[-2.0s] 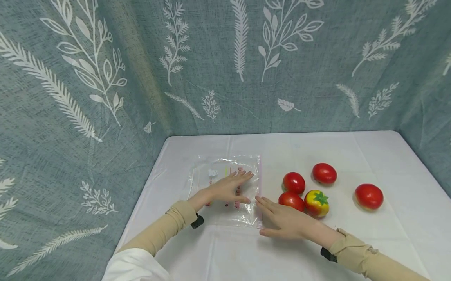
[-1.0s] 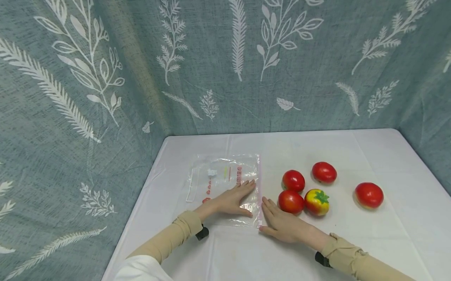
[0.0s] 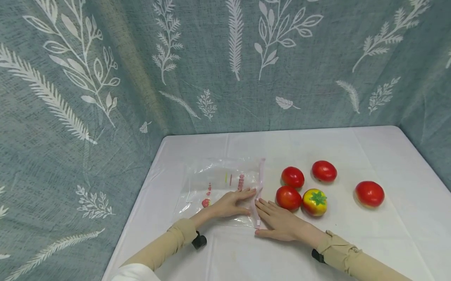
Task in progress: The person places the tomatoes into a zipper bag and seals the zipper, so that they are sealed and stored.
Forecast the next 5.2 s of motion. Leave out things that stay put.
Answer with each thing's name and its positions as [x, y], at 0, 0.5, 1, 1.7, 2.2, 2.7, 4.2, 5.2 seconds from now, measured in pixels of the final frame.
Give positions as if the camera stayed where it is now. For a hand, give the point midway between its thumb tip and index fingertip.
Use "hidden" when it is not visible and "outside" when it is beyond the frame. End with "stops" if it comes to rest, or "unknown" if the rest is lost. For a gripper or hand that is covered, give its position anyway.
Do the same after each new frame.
left hand: [244, 200] [242, 198] [239, 196] [233, 190] stops

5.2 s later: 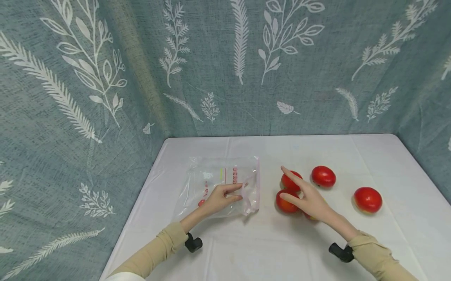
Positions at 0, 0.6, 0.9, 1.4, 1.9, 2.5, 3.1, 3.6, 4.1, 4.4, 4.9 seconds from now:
right hand: [271, 180] [293, 170] [302, 167] [312, 164] [314, 165] [316, 169] unknown

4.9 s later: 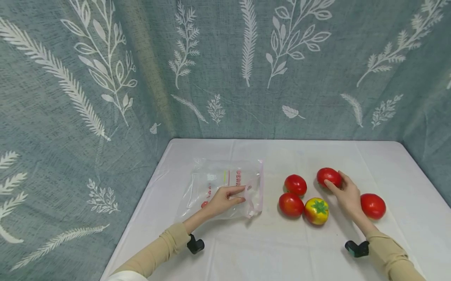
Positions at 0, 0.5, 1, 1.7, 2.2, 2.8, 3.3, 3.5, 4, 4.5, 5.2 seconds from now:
red tomato: [329, 178] [331, 175] [331, 172] [324, 167] [318, 166] [307, 168] [299, 168] [296, 169] [287, 173] [277, 180] [268, 186]
right hand: [321, 174] [324, 171] [324, 168] [317, 164] [311, 163] [300, 165] [291, 167] [288, 168] [279, 171] [269, 177] [257, 183]

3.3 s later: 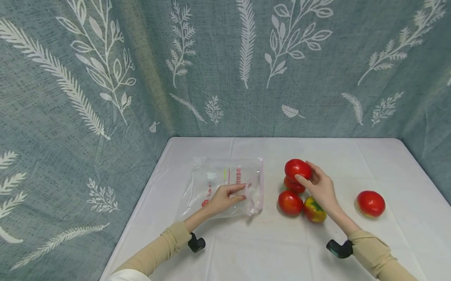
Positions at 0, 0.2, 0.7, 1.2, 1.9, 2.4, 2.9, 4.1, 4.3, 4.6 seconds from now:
red tomato: [298, 170] [295, 171] [286, 175] [276, 181] [266, 188] [261, 193] [258, 196] [251, 196] [250, 196] [248, 195]
right hand: [290, 168] [287, 169] [278, 172] [268, 178] [256, 184] [250, 189] [247, 192] [239, 192] [236, 192] [235, 192]

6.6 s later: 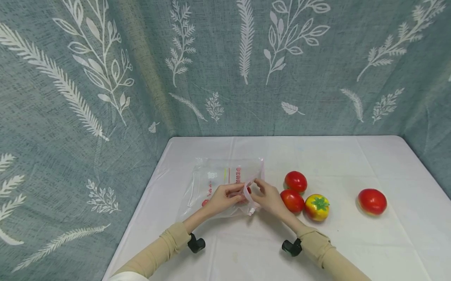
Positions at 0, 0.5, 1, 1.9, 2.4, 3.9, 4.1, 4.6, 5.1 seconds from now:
right hand: [241, 185] [246, 184] [251, 184] [263, 182] [270, 183] [277, 193] [276, 195] stops

